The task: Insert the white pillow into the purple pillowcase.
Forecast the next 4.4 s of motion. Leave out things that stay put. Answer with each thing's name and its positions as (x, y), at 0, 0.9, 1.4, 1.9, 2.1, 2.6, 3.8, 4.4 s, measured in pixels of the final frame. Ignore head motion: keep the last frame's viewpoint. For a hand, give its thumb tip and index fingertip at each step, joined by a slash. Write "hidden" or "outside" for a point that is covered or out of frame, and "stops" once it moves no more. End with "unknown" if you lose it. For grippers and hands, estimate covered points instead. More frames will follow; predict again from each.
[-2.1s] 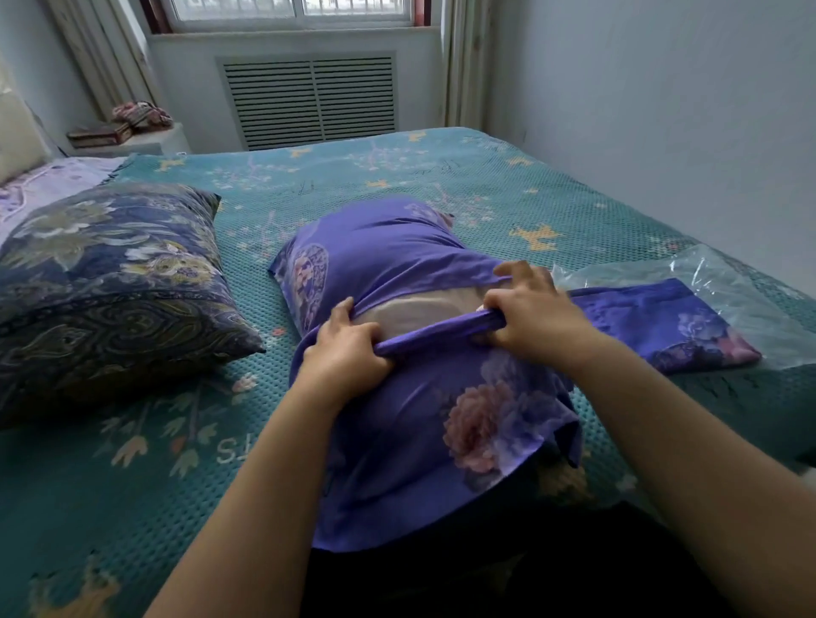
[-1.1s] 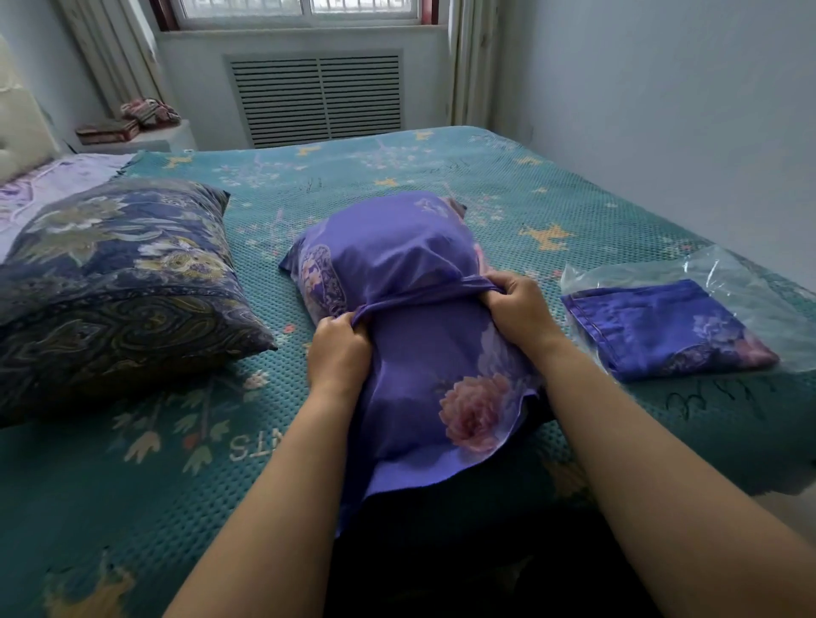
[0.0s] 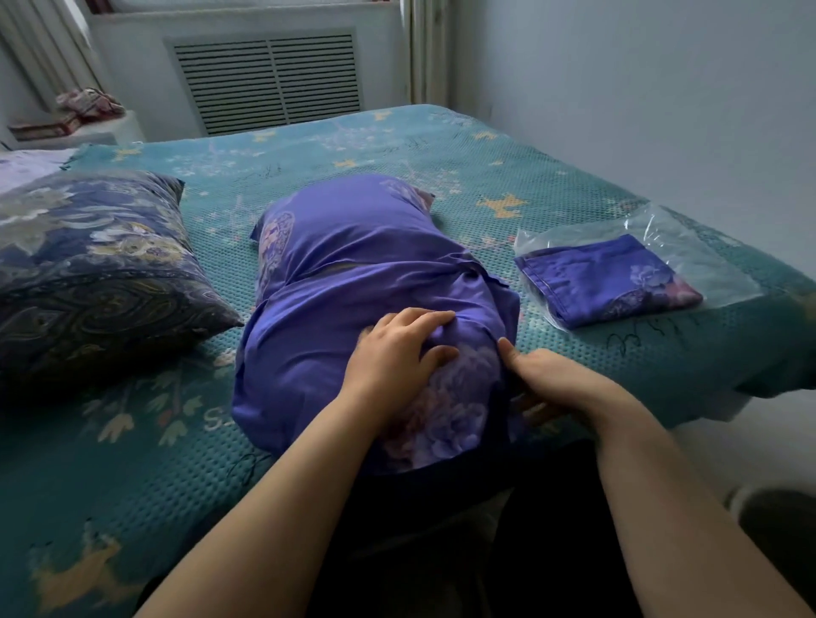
pillow in purple floral pillowcase: (372, 306) (386, 310) (382, 311) (361, 306) (367, 309) (382, 313) (383, 305) (385, 320)
left hand: (453, 344)/(452, 307) (490, 359)/(482, 350) (467, 349)/(450, 371) (413, 307)/(414, 331) (426, 314)/(422, 335) (464, 347)/(446, 327) (488, 397)/(482, 364) (323, 403)/(286, 394)
right hand: (491, 340)/(500, 386) (546, 360)/(544, 388) (509, 354)/(504, 359) (433, 387)/(431, 349) (444, 406)/(459, 392) (521, 386)/(549, 412) (444, 281)/(449, 225) (359, 407)/(362, 388)

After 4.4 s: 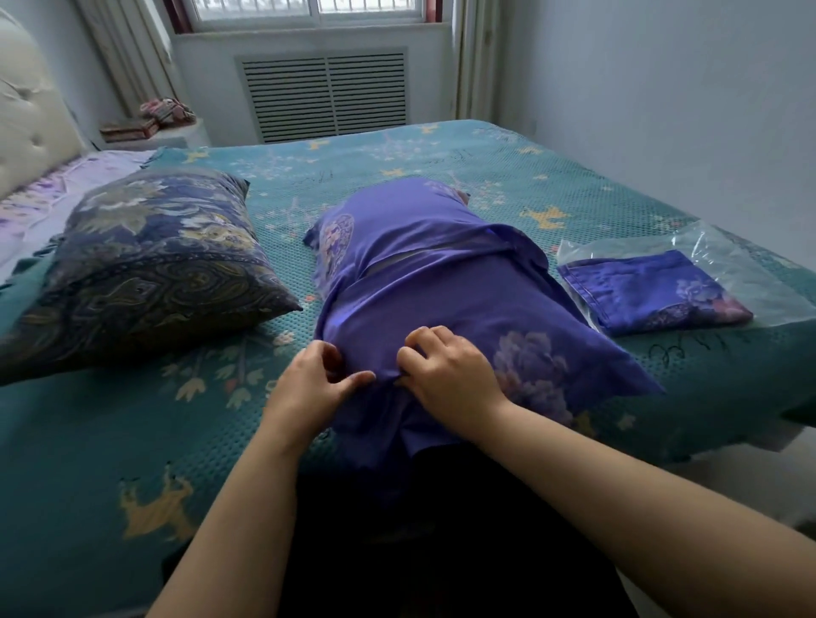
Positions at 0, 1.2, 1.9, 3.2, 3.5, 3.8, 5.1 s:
pillow in purple floral pillowcase: (433, 306) (436, 292) (427, 296) (408, 315) (418, 315) (419, 312) (424, 303)
left hand: (374, 376)/(341, 366) (392, 329)/(394, 342) (383, 397)/(392, 387) (369, 383)/(354, 323) (356, 336)/(310, 336) (332, 326)/(301, 274) (375, 279)/(372, 263)
right hand: (406, 383)/(410, 365) (406, 333)/(421, 341) (382, 314)/(380, 310) (406, 271)/(418, 245) (461, 274)/(509, 251) (468, 281)/(512, 271) (443, 242)/(444, 234)

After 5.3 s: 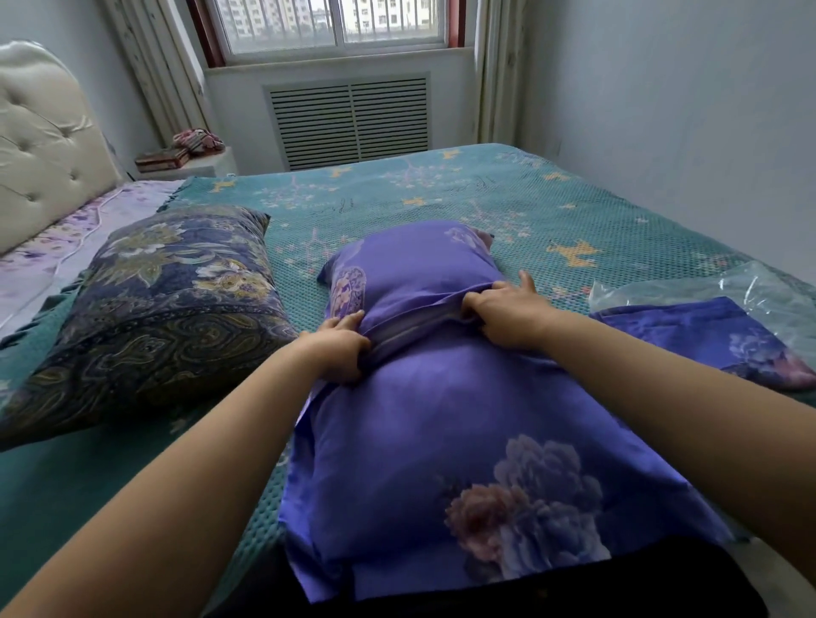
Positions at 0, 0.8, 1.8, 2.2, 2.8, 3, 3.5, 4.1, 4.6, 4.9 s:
pillow in purple floral pillowcase: (446, 372) (442, 372) (447, 373) (441, 369) (439, 368) (441, 372) (447, 380) (445, 374) (515, 263) (498, 319)
left hand: (357, 379)/(368, 358) (313, 357)/(319, 351) (385, 340)/(379, 332) (332, 342)/(328, 332) (351, 312)/(343, 299) (344, 327)/(338, 331) (332, 396)/(335, 385) (408, 365)/(359, 347) (447, 340)/(436, 320) (346, 327)/(345, 313)
right hand: (486, 317)/(467, 312) (530, 290)/(545, 289) (509, 306)/(498, 295) (544, 298)/(542, 297) (503, 290)/(483, 271) (531, 284)/(511, 249) (574, 373)/(568, 367) (519, 340)/(522, 373) (467, 169)/(454, 157) (409, 315)/(417, 319)

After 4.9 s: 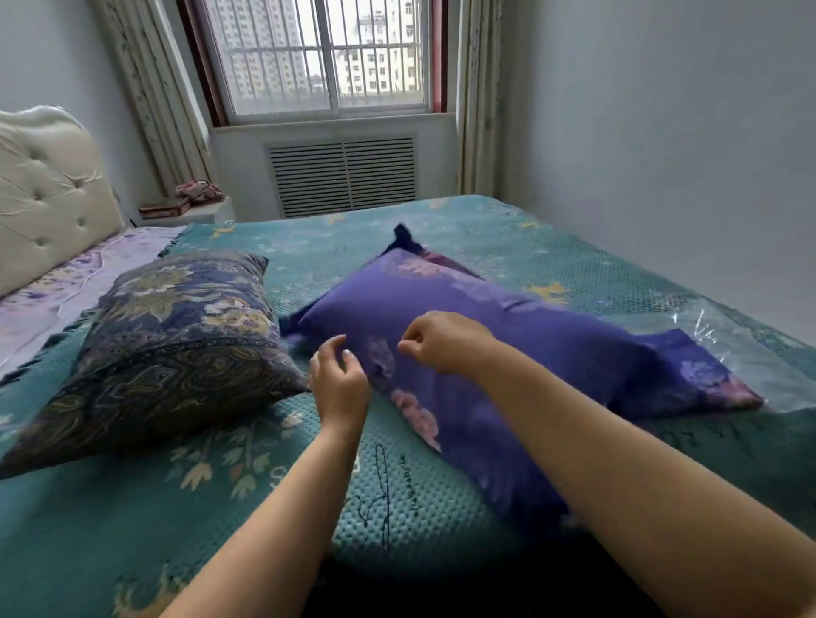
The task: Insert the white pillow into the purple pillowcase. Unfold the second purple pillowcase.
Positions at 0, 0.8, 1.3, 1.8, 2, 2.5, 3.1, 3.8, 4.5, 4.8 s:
pillow in purple floral pillowcase: (478, 350) (470, 347) (451, 212) (407, 268) stops
second purple floral pillowcase: (689, 376) (689, 376) (689, 376) (652, 351) (655, 355) (493, 360) (451, 370) (437, 430) (428, 426) (427, 432)
left hand: (344, 354)/(342, 343) (446, 350)/(460, 373) (454, 260)/(432, 226) (472, 348)/(473, 345) (472, 358)/(476, 356) (448, 370)/(436, 363) (411, 390)/(403, 395) (267, 408)/(264, 385) (423, 375)/(430, 389) (419, 380)/(434, 393)
right hand: (398, 343)/(405, 347) (512, 399)/(522, 394) (501, 237)/(546, 214) (592, 367)/(611, 360) (599, 368)/(613, 373) (459, 374)/(466, 382) (457, 369)/(443, 364) (521, 376)/(540, 365) (443, 385)/(443, 364) (433, 389)/(436, 380)

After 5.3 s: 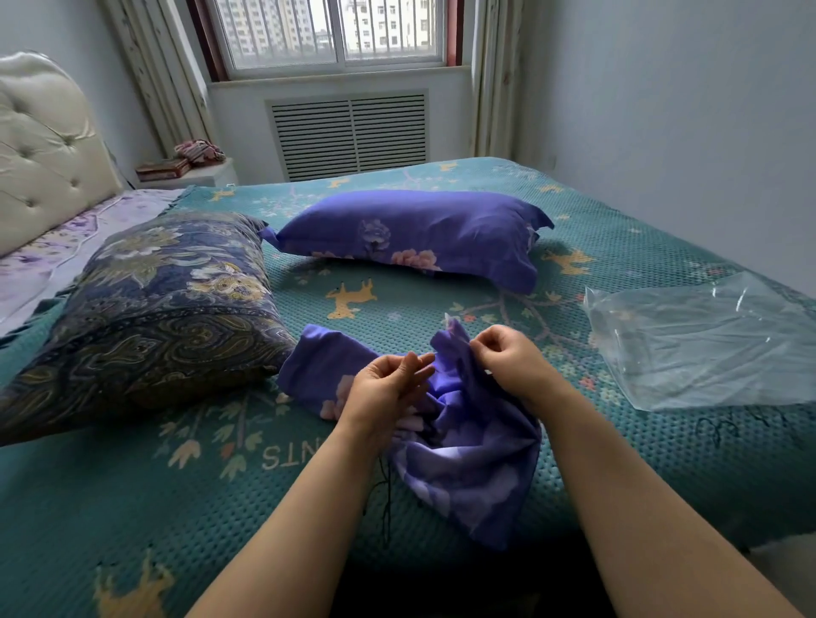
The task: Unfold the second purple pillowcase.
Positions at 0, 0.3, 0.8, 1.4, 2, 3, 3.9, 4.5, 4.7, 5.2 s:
second purple floral pillowcase: (446, 427) (439, 435) (434, 400) (409, 453) (400, 447) (420, 451) (494, 567) hidden hidden hidden
left hand: (416, 357)/(421, 366) (436, 365)/(439, 376) (337, 347)/(358, 340) (338, 391)/(315, 371) (315, 387)/(311, 391) (393, 428)/(412, 397) (427, 249)/(422, 266) (435, 276)/(426, 258) (465, 293)/(466, 236) (181, 325)/(262, 321)
right hand: (466, 344)/(471, 354) (432, 371)/(444, 368) (538, 311)/(533, 314) (464, 380)/(476, 352) (482, 340)/(486, 349) (402, 431)/(426, 449) (479, 286)/(493, 260) (527, 207)/(495, 201) (531, 154)/(515, 185) (801, 26)/(734, 59)

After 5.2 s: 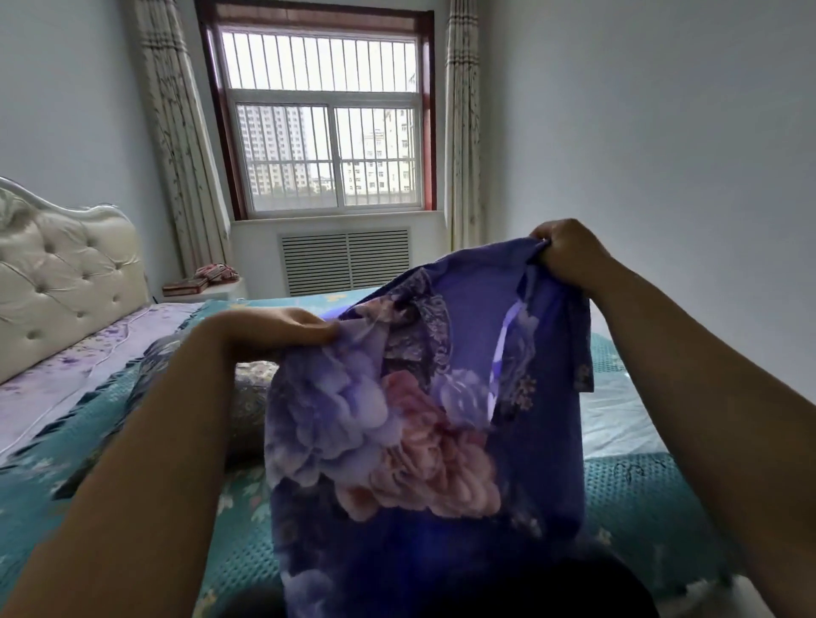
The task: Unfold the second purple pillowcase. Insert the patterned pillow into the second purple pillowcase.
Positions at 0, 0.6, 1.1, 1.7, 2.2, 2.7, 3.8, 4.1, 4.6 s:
second purple floral pillowcase: (433, 427) (479, 481) (487, 474) (399, 461) (391, 450) (390, 461) (381, 459) stops
dark patterned pillow: (242, 401) (242, 401) (242, 401) (242, 401) (242, 401) (242, 401) (215, 383) (207, 378) (210, 402)
left hand: (341, 344)/(341, 360) (411, 463)/(396, 474) (413, 539)/(415, 515) (316, 404)/(303, 412) (357, 454)/(338, 429) (281, 506)/(278, 499) (235, 419)/(236, 398) (196, 391)/(199, 385) (178, 379)/(147, 395)
right hand: (537, 254)/(525, 260) (504, 331)/(499, 335) (531, 337)/(517, 329) (497, 366)/(488, 364) (428, 417)/(448, 434) (401, 476)/(407, 465) (315, 409)/(303, 390) (270, 425)/(278, 410) (258, 369)/(267, 393)

